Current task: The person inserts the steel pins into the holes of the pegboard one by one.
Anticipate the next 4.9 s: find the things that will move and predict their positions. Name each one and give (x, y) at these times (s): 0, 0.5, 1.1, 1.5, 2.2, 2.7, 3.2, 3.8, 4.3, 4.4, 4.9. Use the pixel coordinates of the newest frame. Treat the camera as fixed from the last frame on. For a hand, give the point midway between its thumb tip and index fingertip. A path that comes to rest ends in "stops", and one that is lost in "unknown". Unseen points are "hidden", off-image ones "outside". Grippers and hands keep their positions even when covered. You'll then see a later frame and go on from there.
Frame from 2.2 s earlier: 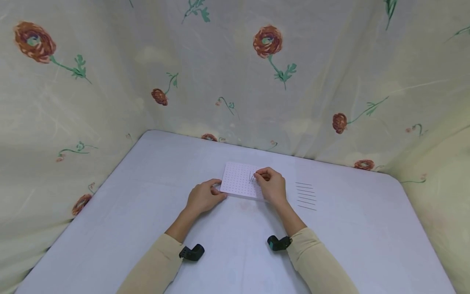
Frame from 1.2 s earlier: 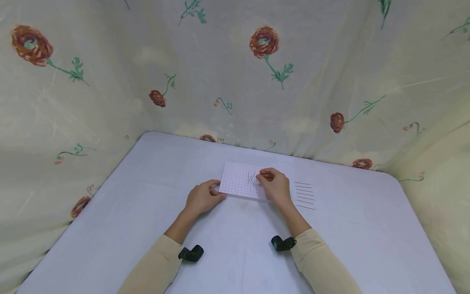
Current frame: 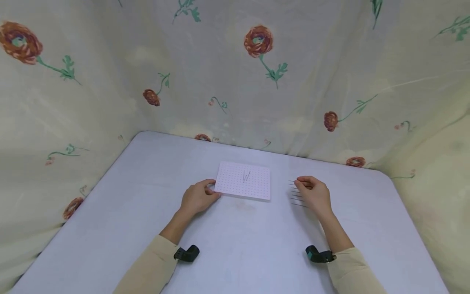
thin steel pin: (300, 205) (300, 205) (300, 205) (300, 205) (300, 205) (301, 206) (300, 204) (301, 200) (305, 186) (304, 182) (296, 190)
right hand: (297, 178) (313, 192) (317, 206) (315, 207) (313, 207) (310, 206) (309, 206) (309, 206) (308, 192) (308, 188) (302, 183)

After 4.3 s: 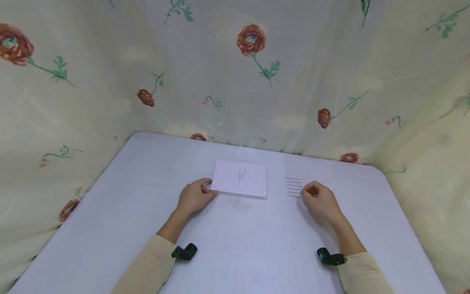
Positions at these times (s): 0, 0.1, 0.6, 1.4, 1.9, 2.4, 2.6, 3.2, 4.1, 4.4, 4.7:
thin steel pin: (300, 183) (299, 178) (292, 187) (278, 184) (261, 178) (251, 178) (247, 177) stops
right hand: (303, 189) (304, 185) (297, 180) (281, 173) (265, 167) (256, 169) (253, 170) (251, 170) (249, 173) (249, 176) (256, 173)

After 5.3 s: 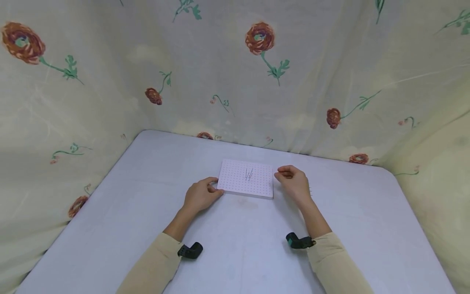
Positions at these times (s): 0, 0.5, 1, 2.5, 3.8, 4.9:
right hand: (279, 171) (295, 175) (307, 186) (318, 200) (313, 199) (311, 198)

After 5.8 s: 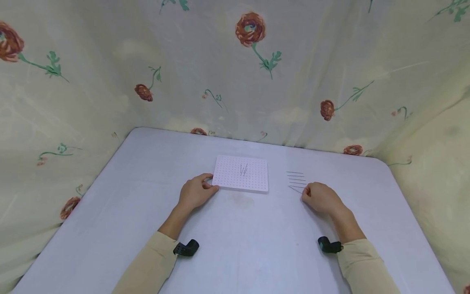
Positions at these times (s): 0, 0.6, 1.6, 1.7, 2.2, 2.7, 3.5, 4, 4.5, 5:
thin steel pin: (295, 189) (295, 192) (293, 191) (293, 191) (302, 195) (293, 185) (282, 179) (267, 177) (251, 174) (247, 174)
right hand: (306, 193) (305, 192) (305, 194) (305, 194) (307, 191) (298, 181) (288, 170) (273, 168) (258, 165) (255, 166)

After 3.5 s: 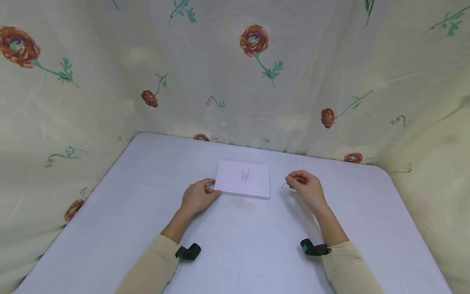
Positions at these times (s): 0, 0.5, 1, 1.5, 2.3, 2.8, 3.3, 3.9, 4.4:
thin steel pin: (283, 185) (268, 182) (253, 179) (249, 179) stops
right hand: (289, 175) (274, 173) (260, 170) (257, 172) (258, 171) (257, 172) (255, 174) (255, 176) (259, 176)

